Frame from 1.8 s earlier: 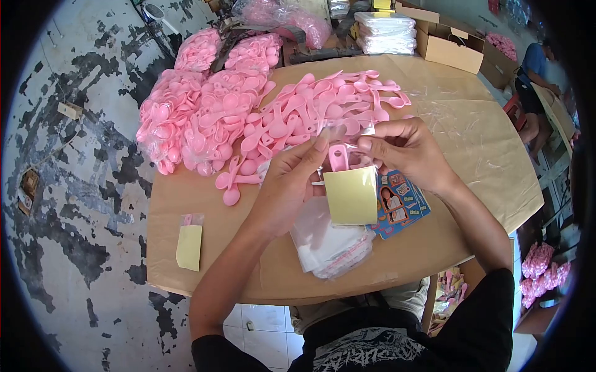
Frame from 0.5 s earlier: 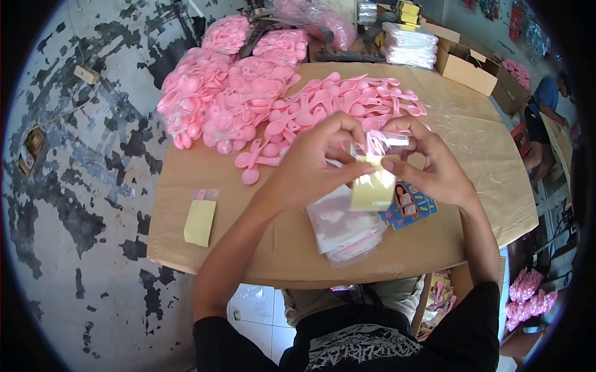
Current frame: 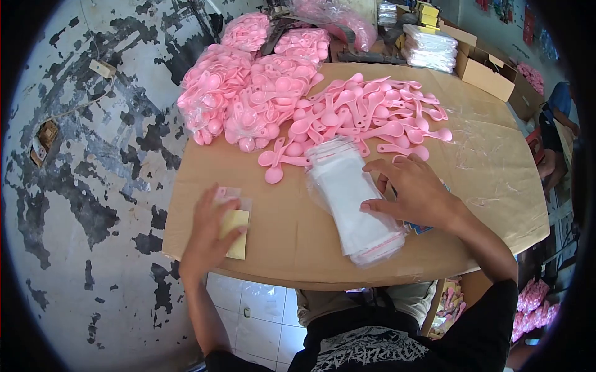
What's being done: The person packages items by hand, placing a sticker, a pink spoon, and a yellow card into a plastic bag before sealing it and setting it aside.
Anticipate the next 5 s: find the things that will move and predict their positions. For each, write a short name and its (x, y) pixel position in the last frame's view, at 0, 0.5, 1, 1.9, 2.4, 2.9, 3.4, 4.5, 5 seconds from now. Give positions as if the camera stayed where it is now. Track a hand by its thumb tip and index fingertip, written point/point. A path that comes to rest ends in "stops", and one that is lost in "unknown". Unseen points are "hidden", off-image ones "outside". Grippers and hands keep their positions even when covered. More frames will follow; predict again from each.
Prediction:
sealed spoon packet with yellow card: (234, 225) (204, 175) stops
sealed spoon packet with yellow card: (205, 192) (194, 175) (185, 174) stops
clear plastic bag: hidden (351, 199) (360, 194) (371, 154) (351, 142) (353, 139) (357, 147) (385, 173) (339, 136)
blue sticker card with yellow back: hidden hidden (411, 187) (426, 169) (419, 153) (400, 157) (402, 177) (383, 173) (317, 133)
left hand: (236, 223)/(232, 196) (211, 175)/(195, 152) (345, 227)/(351, 210) (372, 139)/(377, 132) (368, 142)/(368, 133) (371, 133)/(369, 120) (382, 142)/(384, 129) (415, 184)/(411, 137) (352, 129)/(342, 106)
right hand: (371, 205)/(373, 172) (383, 188)/(381, 165) (390, 179)/(382, 161) (436, 203)/(432, 184) (428, 157)/(425, 158) (409, 169)/(406, 163) (409, 186)/(402, 177) (404, 171)/(404, 174) (432, 136)/(429, 128)

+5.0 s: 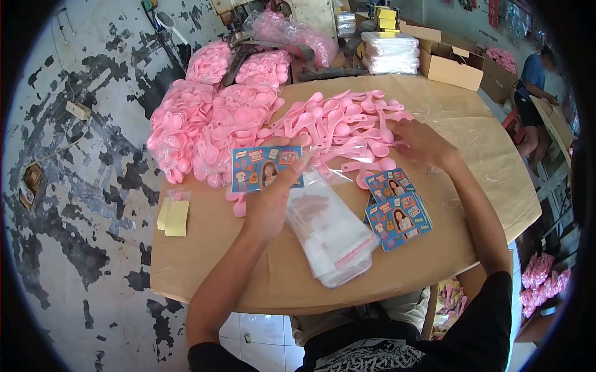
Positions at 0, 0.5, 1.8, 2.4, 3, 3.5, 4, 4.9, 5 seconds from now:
clear plastic bag: (289, 167) (300, 174) (303, 180) (302, 189) (346, 138) (323, 175) (346, 209) (339, 221) (339, 223)
blue sticker card with yellow back: (267, 168) (280, 173) (283, 180) (285, 188) (338, 140) (324, 184) (348, 224) (339, 238) (340, 240)
pink plastic spoon: (399, 136) (416, 116) (346, 179) (345, 198) (382, 127) (323, 168) (335, 185) (327, 201) (328, 203)
left hand: (298, 161)/(287, 137) (314, 170)/(301, 142) (331, 182)/(322, 158) (348, 202)/(327, 161) (325, 176)/(292, 133) (348, 199)/(328, 153) (343, 231)/(355, 194) (316, 181)/(323, 158) (317, 183)/(322, 159)
right hand: (397, 145)/(392, 137) (421, 119)/(411, 115) (429, 136)/(426, 129) (367, 206)/(363, 207) (400, 97)/(413, 103) (308, 132)/(328, 124) (335, 145)/(324, 121) (330, 160)/(328, 145) (333, 160)/(329, 144)

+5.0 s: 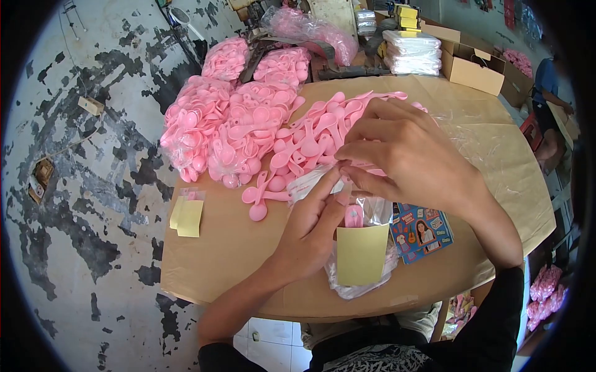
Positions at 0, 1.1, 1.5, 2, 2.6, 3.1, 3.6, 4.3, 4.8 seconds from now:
clear plastic bag: (363, 237) (358, 248) (360, 236) (358, 216) (377, 230) (375, 229) (373, 235) (369, 226) (195, 222)
blue sticker card with yellow back: (362, 255) (355, 264) (362, 250) (359, 227) (376, 242) (375, 238) (373, 242) (368, 234) (195, 227)
pink plastic spoon: (354, 218) (355, 222) (349, 207) (346, 189) (369, 201) (368, 199) (371, 201) (364, 192) (195, 200)
left hand: (342, 194)/(347, 166) (348, 198)/(360, 177) (334, 184)/(346, 163) (336, 172)/(355, 174) (350, 184)/(374, 185) (356, 193)/(369, 182) (350, 202)/(362, 204) (359, 223)/(349, 196) (191, 211)/(190, 193)
right hand: (360, 170)/(356, 152) (369, 186)/(359, 169) (418, 109)/(421, 106) (476, 112)/(468, 100) (386, 209)/(374, 193) (392, 196)/(381, 189) (411, 209)/(397, 213) (407, 206)/(398, 185) (420, 188)/(412, 180)

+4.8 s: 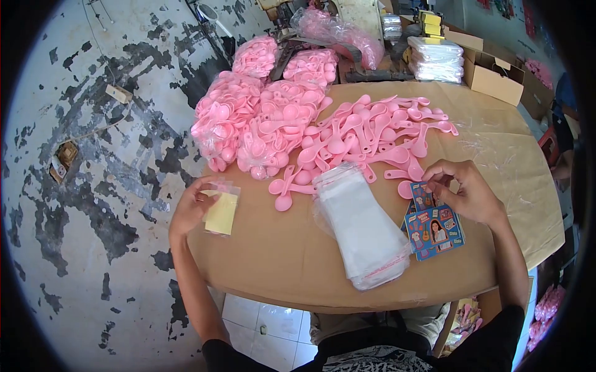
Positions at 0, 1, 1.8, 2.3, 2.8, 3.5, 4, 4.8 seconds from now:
blue sticker card with yellow back: (221, 213) (227, 203) stops
clear plastic bag: (361, 226) (361, 226) (364, 226) (368, 217) (386, 176) (349, 163) (349, 175) (381, 198)
blue sticker card with yellow back: (426, 195) (426, 195) (426, 195) (431, 196) (436, 198) (421, 176) (404, 187) (399, 198)
left hand: (218, 198)/(219, 181) (236, 198)/(236, 188) (350, 267)/(360, 254) (350, 266)/(359, 254) (394, 169)/(408, 166) (359, 159)/(368, 159) (362, 168)/(364, 156) (386, 178)/(407, 160)
right hand: (436, 189)/(429, 180) (429, 194)/(424, 183) (389, 222)/(397, 223) (405, 199)/(400, 196) (447, 198)/(443, 181) (440, 177)/(433, 179) (420, 194)/(413, 189) (413, 203)/(408, 203)

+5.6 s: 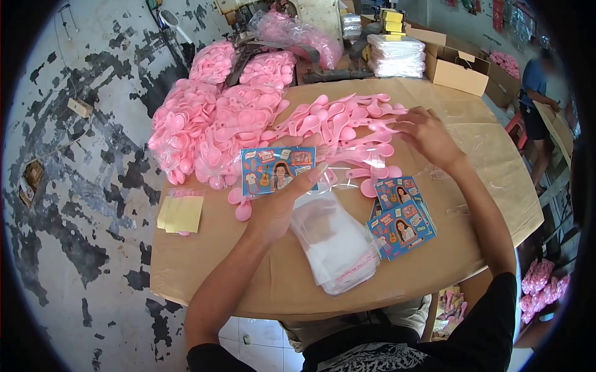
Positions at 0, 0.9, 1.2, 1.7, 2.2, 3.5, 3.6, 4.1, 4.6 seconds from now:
clear plastic bag: (300, 171) (372, 122) (348, 165) (353, 212) (350, 223) (335, 206) (339, 208) (370, 223) (368, 224)
blue sticker card with yellow back: (278, 170) (366, 124) (349, 169) (355, 230) (351, 239) (335, 219) (339, 220) (369, 236) (367, 233)
pink plastic spoon: (395, 124) (414, 117) (350, 162) (349, 194) (348, 201) (330, 180) (337, 181) (371, 195) (369, 195)
left hand: (316, 172)/(300, 139) (309, 156)/(304, 132) (351, 208)/(329, 141) (355, 200)/(365, 181) (322, 168)/(337, 156) (310, 155)/(321, 146) (325, 167)/(335, 162) (348, 184)/(364, 175) (356, 191)/(368, 181)
right hand: (404, 137)/(396, 126) (427, 123)/(422, 112) (368, 135)/(367, 138) (356, 151)/(345, 141) (345, 162)/(340, 148) (460, 122)/(459, 113) (476, 100)/(475, 94) (381, 200)/(370, 184) (389, 192)/(378, 181)

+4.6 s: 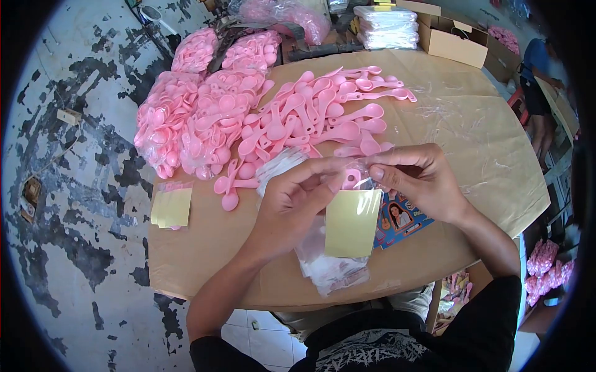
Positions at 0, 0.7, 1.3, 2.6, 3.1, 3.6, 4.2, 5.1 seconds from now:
clear plastic bag: (353, 213) (350, 221) (212, 202) (186, 206) stops
blue sticker card with yellow back: (352, 223) (349, 230) (211, 208) (185, 210) stops
pink plastic spoon: (351, 180) (352, 183) (206, 164) hidden hidden hidden hidden hidden
clear peel-off strip scraps: (447, 121) (447, 121) (447, 121) (447, 121) (444, 107) (437, 100) (439, 86) (466, 119)
left hand: (335, 177)/(351, 164) (334, 192)/(329, 191) (201, 190)/(188, 161) unknown
right hand: (376, 175)/(363, 163) (395, 186)/(376, 190) (422, 155)/(409, 164) (461, 185)/(454, 163) (431, 144)/(428, 117) (422, 127)/(430, 101) (420, 95)/(428, 83) (482, 105)/(470, 95)

